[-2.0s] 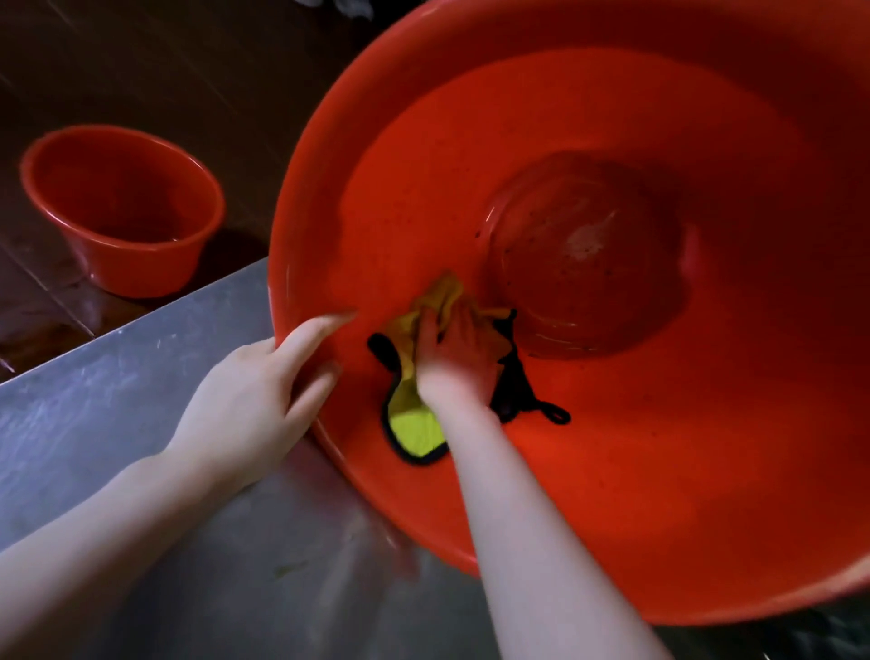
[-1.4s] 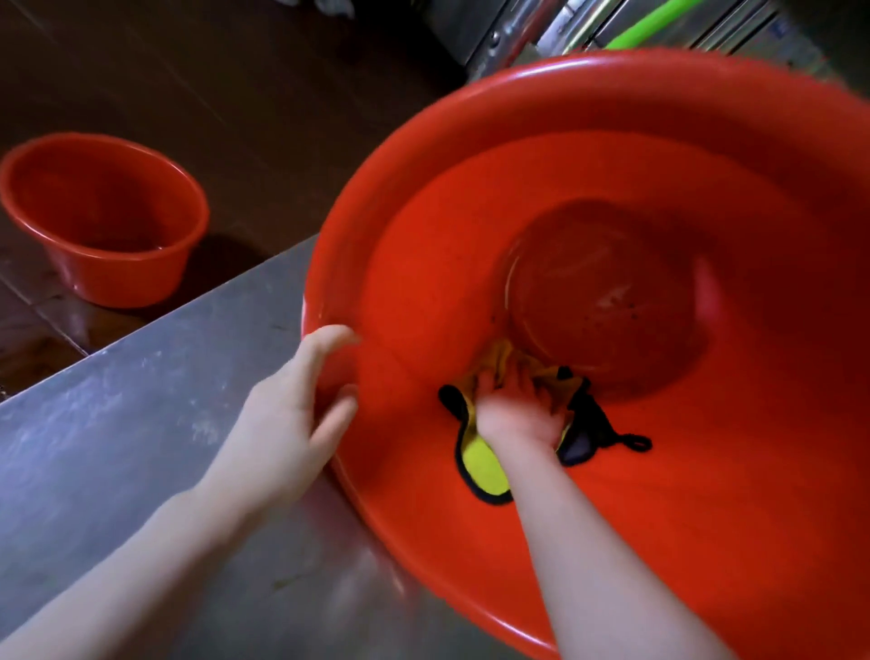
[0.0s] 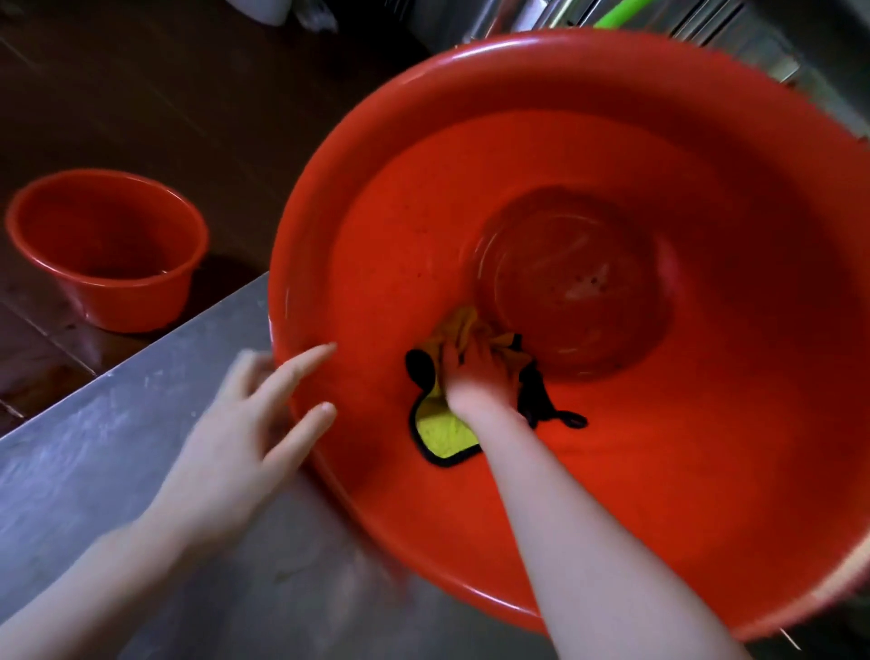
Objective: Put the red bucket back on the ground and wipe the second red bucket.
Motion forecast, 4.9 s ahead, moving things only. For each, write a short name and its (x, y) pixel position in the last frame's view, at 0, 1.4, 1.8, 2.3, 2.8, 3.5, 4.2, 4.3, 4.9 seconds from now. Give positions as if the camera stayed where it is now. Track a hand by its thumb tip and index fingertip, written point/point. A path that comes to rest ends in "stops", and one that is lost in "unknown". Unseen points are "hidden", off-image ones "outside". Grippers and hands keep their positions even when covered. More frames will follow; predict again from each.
large red bucket with wire handle: (578, 327) (598, 355) (616, 367) (615, 386) (614, 381) (606, 369) (600, 371) (593, 360) (595, 370)
yellow cloth with black trim: (465, 384) (414, 441) (483, 393) (539, 442) (459, 438) (479, 398) (471, 444) (414, 478) (421, 470)
left hand: (335, 408)/(341, 351) (384, 438)/(376, 370) (391, 458)/(386, 399) (393, 458)/(390, 396) (387, 445)/(387, 384) (395, 448)/(392, 400) (373, 427)/(377, 369) (362, 421)/(366, 365) (359, 427)/(367, 375)
right hand: (452, 343)/(477, 324) (388, 401)/(417, 363) (468, 349)/(491, 333) (508, 401)/(529, 375) (445, 391)/(470, 359) (462, 350)/(488, 333) (446, 402)/(473, 367) (381, 444)/(407, 413) (388, 429)/(416, 383)

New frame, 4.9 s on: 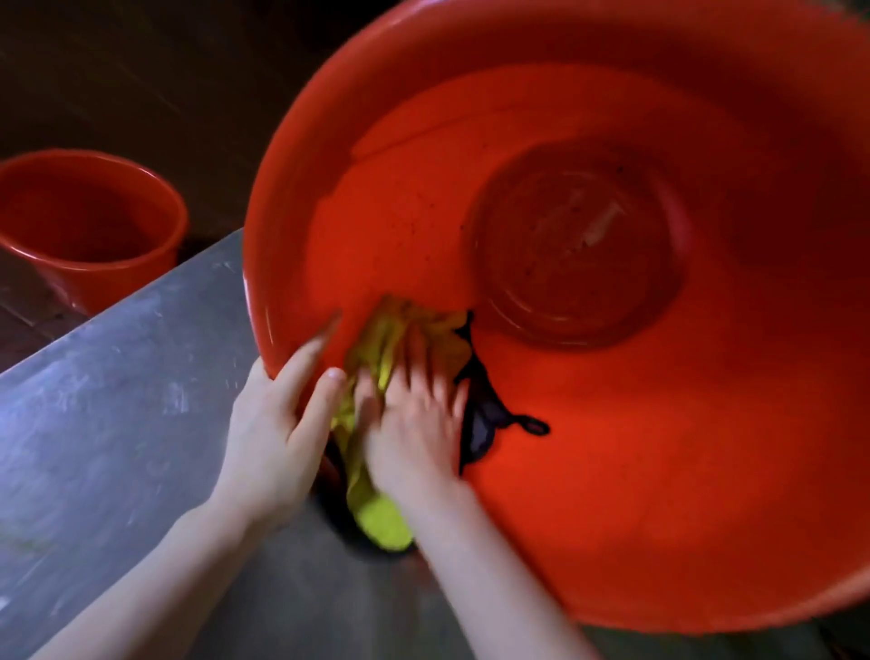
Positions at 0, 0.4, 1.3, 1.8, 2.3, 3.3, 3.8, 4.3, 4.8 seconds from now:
large red bucket with wire handle: (578, 299) (606, 311) (564, 274) (551, 258) (548, 249) (544, 256) (580, 288) (589, 284) (590, 286)
yellow cloth with black trim: (405, 419) (482, 362) (408, 388) (381, 410) (454, 343) (459, 324) (518, 385) (440, 373) (394, 407)
left hand: (331, 371)/(340, 321) (379, 433)/(384, 367) (318, 347)/(306, 298) (322, 347)/(310, 297) (306, 300)/(294, 228) (337, 378)/(346, 322) (355, 375)/(346, 319) (350, 361)/(343, 312) (348, 369)/(336, 313)
right hand: (368, 378)/(397, 334) (458, 320)/(479, 304) (370, 359)/(395, 315) (333, 384)/(361, 332) (427, 299)/(456, 277) (436, 279)/(461, 260) (484, 343)/(511, 318) (418, 326)/(454, 295) (360, 361)/(396, 314)

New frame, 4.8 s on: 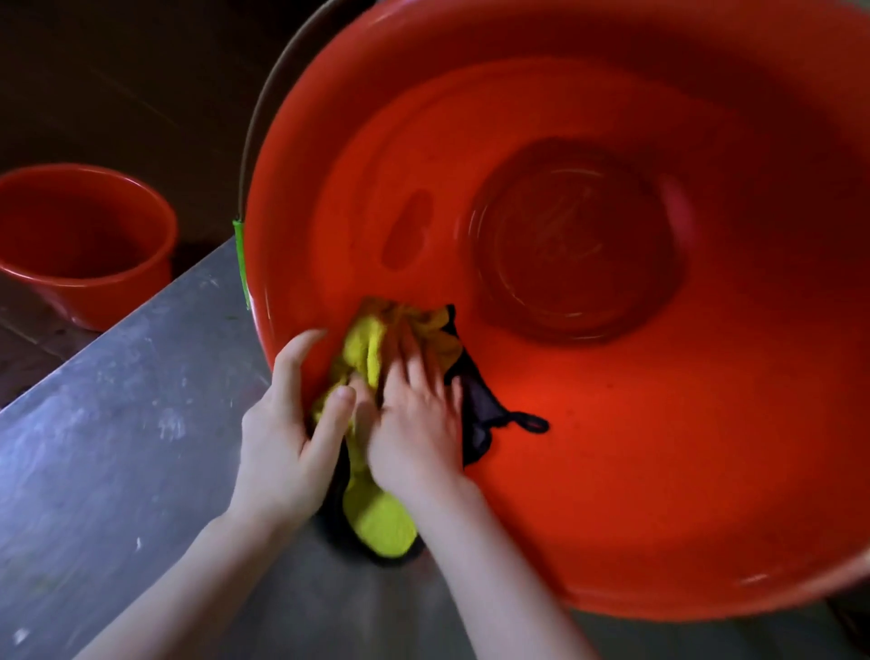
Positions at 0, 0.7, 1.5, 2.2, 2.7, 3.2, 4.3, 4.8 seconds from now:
large red bucket with wire handle: (578, 293) (613, 310) (592, 284) (548, 267) (550, 258) (556, 278) (519, 236) (516, 150)
yellow cloth with black trim: (391, 422) (534, 391) (458, 355) (447, 323) (431, 323) (473, 355) (360, 383) (254, 347)
left hand: (340, 393)/(324, 336) (375, 378)/(367, 317) (347, 380)/(322, 318) (336, 383)/(303, 315) (326, 377)/(289, 311) (292, 292)/(284, 225) (238, 362)/(231, 331) (110, 271)/(144, 203)
right hand: (354, 380)/(388, 327) (498, 351)/(523, 324) (433, 312)/(469, 288) (428, 284)/(455, 261) (405, 285)/(433, 257) (432, 325)/(447, 291) (319, 340)/(347, 295) (154, 284)/(201, 217)

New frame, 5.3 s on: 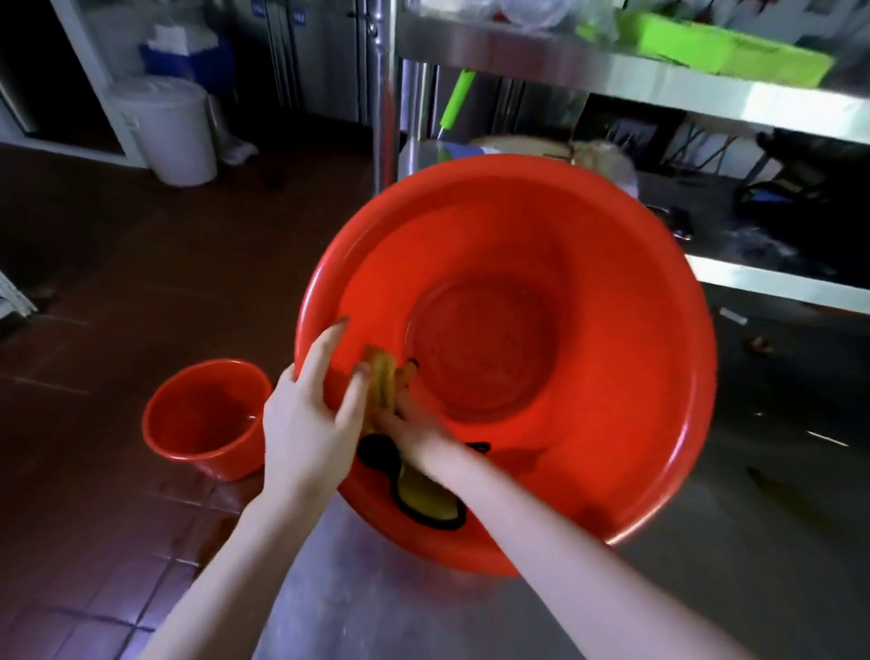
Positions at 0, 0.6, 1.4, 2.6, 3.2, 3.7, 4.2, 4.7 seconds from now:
large red bucket with wire handle: (506, 357) (502, 367) (537, 284) (551, 273) (548, 273) (537, 287) (557, 293) (550, 295)
yellow cloth with black trim: (402, 438) (512, 317) (441, 331) (458, 320) (446, 330) (483, 323) (477, 388) (496, 383)
left hand: (365, 368)/(347, 319) (382, 276)/(413, 219) (387, 241)/(417, 181) (402, 251)/(424, 190) (402, 252)/(424, 189) (392, 272)/(411, 201) (414, 297)/(435, 221) (413, 296)/(433, 223)
right hand: (366, 409)/(369, 372) (515, 299)/(522, 272) (435, 372)/(413, 346) (430, 313)/(436, 281) (425, 353)/(404, 331) (468, 311)/(483, 279) (471, 390)/(474, 379) (495, 366)/(490, 368)

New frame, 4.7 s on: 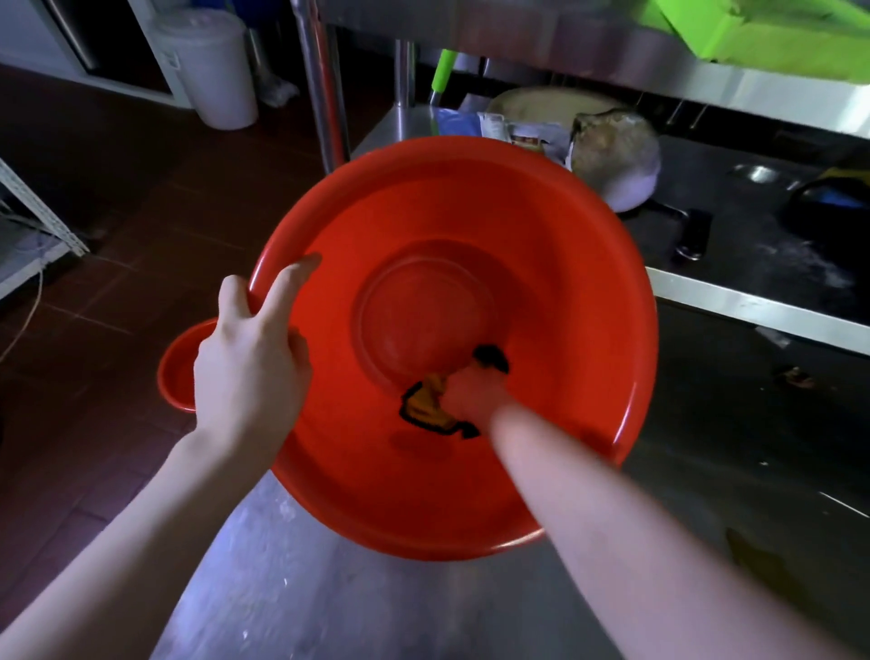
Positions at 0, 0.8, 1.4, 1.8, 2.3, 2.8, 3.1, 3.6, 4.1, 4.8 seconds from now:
large red bucket with wire handle: (455, 340) (437, 345) (432, 339) (437, 341) (453, 336) (411, 311) (418, 322) (371, 384) (357, 447) (318, 531)
yellow cloth with black trim: (446, 397) (373, 387) (495, 329) (443, 319) (435, 313) (378, 355) (386, 374) (448, 381) (575, 448) (459, 521)
left hand: (286, 336)/(307, 254) (264, 345)/(275, 269) (267, 337)/(276, 260) (262, 333)/(271, 253) (270, 343)/(281, 264) (243, 348)/(241, 268) (264, 363)/(257, 281) (285, 404)/(221, 318) (270, 534)/(297, 447) (263, 393)/(219, 299)
right hand: (443, 381)/(445, 378) (368, 390)/(377, 379) (474, 325)/(472, 302) (422, 332)/(408, 296) (414, 311)/(423, 273) (366, 377)/(348, 359) (390, 356)/(366, 329) (482, 396)/(440, 314) (627, 460)/(615, 359) (472, 482)/(483, 393)

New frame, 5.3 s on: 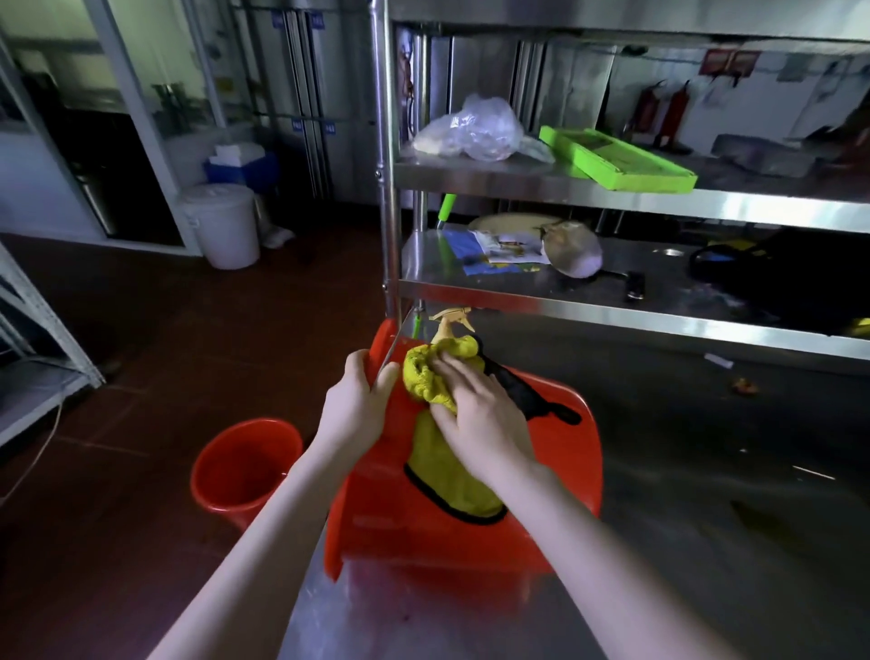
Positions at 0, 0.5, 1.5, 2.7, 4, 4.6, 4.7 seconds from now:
large red bucket with wire handle: (455, 469) (471, 458) (460, 446) (479, 428) (469, 406) (476, 422) (478, 410)
yellow cloth with black trim: (451, 425) (411, 424) (562, 447) (423, 412) (476, 380) (545, 408) (551, 405)
left hand: (390, 359)/(369, 345) (371, 362)/(371, 327) (383, 406)/(379, 357) (372, 328)/(342, 286) (396, 402)/(398, 357) (405, 343)/(381, 284) (414, 376)/(394, 310)
right hand: (430, 401)/(435, 360) (377, 417)/(387, 377) (565, 392)/(574, 389) (397, 434)/(397, 376) (449, 354)/(456, 334) (526, 376)/(541, 354) (546, 357)/(555, 354)

